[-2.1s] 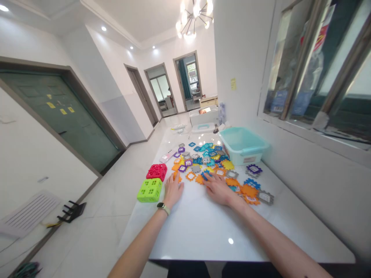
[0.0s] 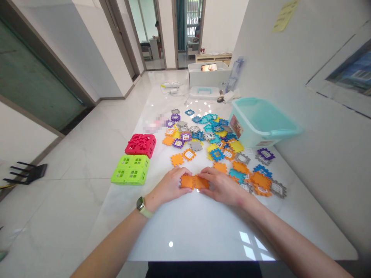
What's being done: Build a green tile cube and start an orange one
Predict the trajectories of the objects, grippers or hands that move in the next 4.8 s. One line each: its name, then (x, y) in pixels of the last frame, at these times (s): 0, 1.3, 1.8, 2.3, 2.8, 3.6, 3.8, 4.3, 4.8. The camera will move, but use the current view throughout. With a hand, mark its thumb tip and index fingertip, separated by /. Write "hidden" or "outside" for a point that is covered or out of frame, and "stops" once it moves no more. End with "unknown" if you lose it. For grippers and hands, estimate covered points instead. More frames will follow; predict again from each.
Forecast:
solid orange tile: (187, 181) (181, 188) (182, 185) (182, 184) (174, 181) (182, 171) (181, 171) (187, 174) (182, 172)
solid orange tile: (201, 182) (189, 183) (189, 184) (190, 183) (185, 182) (185, 187) (184, 188) (188, 188) (183, 188)
solid orange tile: (220, 168) (206, 173) (205, 184) (203, 183) (198, 182) (189, 200) (189, 201) (190, 198) (184, 201)
solid orange tile: hidden hidden (228, 168) (228, 168) (226, 167) (207, 195) (208, 197) (204, 197) (197, 199)
left hand: (191, 191)/(192, 178) (183, 192)/(194, 175) (193, 193)/(196, 172) (194, 191)/(196, 176) (183, 192)/(182, 175) (186, 203)/(192, 180) (189, 213)/(192, 174) (196, 211)/(197, 176) (187, 214)/(193, 178)
right hand: (201, 191)/(196, 180) (210, 173)/(204, 168) (205, 191)/(200, 181) (202, 189)/(196, 177) (224, 171)/(226, 164) (205, 206)/(199, 188) (208, 208)/(200, 188) (203, 205)/(196, 191) (227, 200)/(221, 179)

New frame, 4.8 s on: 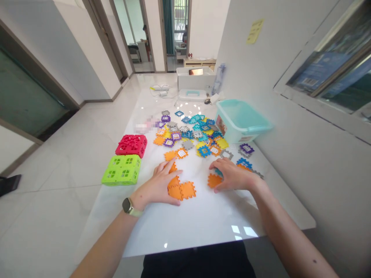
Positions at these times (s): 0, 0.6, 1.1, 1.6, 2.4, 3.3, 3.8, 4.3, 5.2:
solid orange tile: (174, 181) (177, 179) (176, 180) (175, 180) (169, 188) (169, 188) (169, 188) (169, 188) hidden
solid orange tile: (175, 192) (177, 191) (178, 190) (176, 190) (166, 204) (166, 204) (166, 204) (166, 204) hidden
solid orange tile: (188, 190) (188, 191) (188, 190) (185, 192) (182, 202) stops
solid orange tile: (214, 181) (202, 184) (202, 188) (198, 191) (196, 202) stops
solid orange tile: (170, 155) (170, 155) (170, 155) (170, 155) (165, 156) (184, 181) stops
left hand: (179, 206)/(184, 173) (183, 209)/(186, 174) (186, 203)/(186, 174) (185, 202)/(186, 175) (166, 162)/(165, 162) (177, 182)/(181, 184) (179, 206)/(181, 169) (180, 203)/(183, 173) (183, 206)/(185, 185)
right hand: (215, 190)/(209, 172) (205, 194)/(199, 181) (203, 196)/(198, 185) (199, 202)/(195, 189) (191, 194)/(189, 187) (191, 185)/(190, 179) (193, 185)/(187, 178) (192, 184)/(187, 181) (192, 186)/(186, 188)

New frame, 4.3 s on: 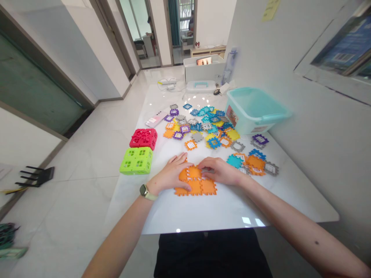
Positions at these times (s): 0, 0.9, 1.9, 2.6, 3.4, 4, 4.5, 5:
solid orange tile: (181, 162) (181, 162) (181, 164) (180, 167) (184, 163) (185, 162) (199, 156) (188, 158)
solid orange tile: (183, 175) hidden hidden hidden hidden hidden (188, 160) (189, 168)
solid orange tile: (181, 189) hidden hidden hidden hidden hidden (182, 173) (183, 183)
solid orange tile: (195, 187) (195, 187) (198, 191) (192, 197) (193, 192) (194, 189) (185, 176) (192, 185)
solid orange tile: (209, 187) (209, 187) (206, 190) (192, 164) (195, 164) (196, 162) (205, 166) (199, 157)
solid orange tile: (195, 172) (194, 172) (193, 174) (193, 179) (196, 178) (196, 177) (193, 170) (202, 167)
left hand: (191, 192)/(193, 165) (194, 195)/(195, 176) (197, 193)/(199, 179) (193, 201)/(199, 187) (194, 202)/(197, 176) (193, 201)/(196, 172) (178, 185)/(190, 164) (192, 174)/(193, 162)
right hand: (202, 175)/(197, 172) (202, 177)/(196, 179) (209, 192)/(204, 185) (194, 169)/(189, 157) (195, 170)/(190, 160) (195, 170)/(192, 162) (211, 154)/(206, 157) (225, 150)/(217, 148)

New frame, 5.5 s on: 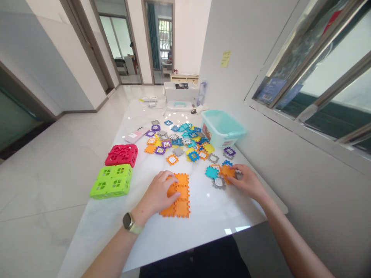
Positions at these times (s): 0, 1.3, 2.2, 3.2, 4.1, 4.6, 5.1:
solid orange tile: (172, 179) hidden hidden (155, 208) stops
solid orange tile: (172, 191) hidden hidden (165, 219) stops
solid orange tile: (183, 180) (175, 170) (168, 184) stops
solid orange tile: (183, 192) (175, 189) stops
solid orange tile: (228, 172) (182, 174) stops
solid orange tile: (150, 149) (150, 149) (150, 149) (147, 148) (162, 157) (179, 176) (183, 186)
purple tile with white window: (160, 150) (160, 150) (160, 150) (160, 150) (170, 162) stops
left hand: (178, 193)/(179, 184) (182, 197)/(181, 177) (173, 185)/(177, 174) (157, 156)/(157, 145) (162, 152)/(164, 153) (180, 166)/(183, 170) (177, 202)/(178, 181)
right hand: (228, 176)/(228, 170) (183, 180)/(182, 178) (201, 152)/(201, 146) (175, 149)/(167, 143) (195, 160)/(192, 153) (189, 176)/(182, 171) (185, 184)/(184, 181)

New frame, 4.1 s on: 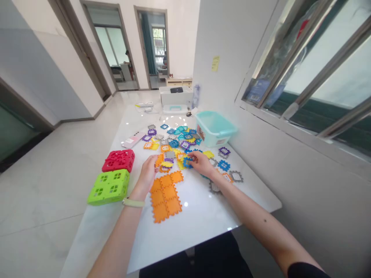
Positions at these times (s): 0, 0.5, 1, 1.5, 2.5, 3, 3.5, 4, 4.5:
solid orange tile: (160, 213) (160, 213) (160, 213) (161, 215) (175, 242) (175, 234) stops
solid orange tile: (173, 206) (173, 206) (173, 206) (175, 208) (187, 226) (184, 217) stops
solid orange tile: (169, 192) (169, 192) (169, 192) (170, 195) (177, 210) (172, 207) stops
solid orange tile: (177, 177) (177, 177) (177, 177) (176, 176) (181, 192) (170, 187) stops
solid orange tile: (159, 161) (176, 177) (180, 187) (179, 191) (187, 201) (181, 194) stops
orange tile with white window: (227, 178) (227, 178) (227, 178) (227, 178) (225, 179) (219, 171) (187, 173) (180, 175) (174, 178)
left hand: (158, 156)/(160, 157) (176, 167)/(179, 172) (175, 204)/(175, 183) (175, 200)/(178, 190) (183, 213)/(189, 198) (171, 172)/(173, 162) (157, 166)/(156, 158) (169, 183)/(169, 166) (171, 185)/(170, 180)
right hand: (191, 162)/(188, 155) (185, 178)/(178, 173) (182, 185)/(181, 183) (179, 187)/(181, 190) (226, 183)/(223, 176) (219, 166)/(216, 164) (185, 168)/(180, 164) (181, 173)/(178, 168) (174, 176)/(170, 172)

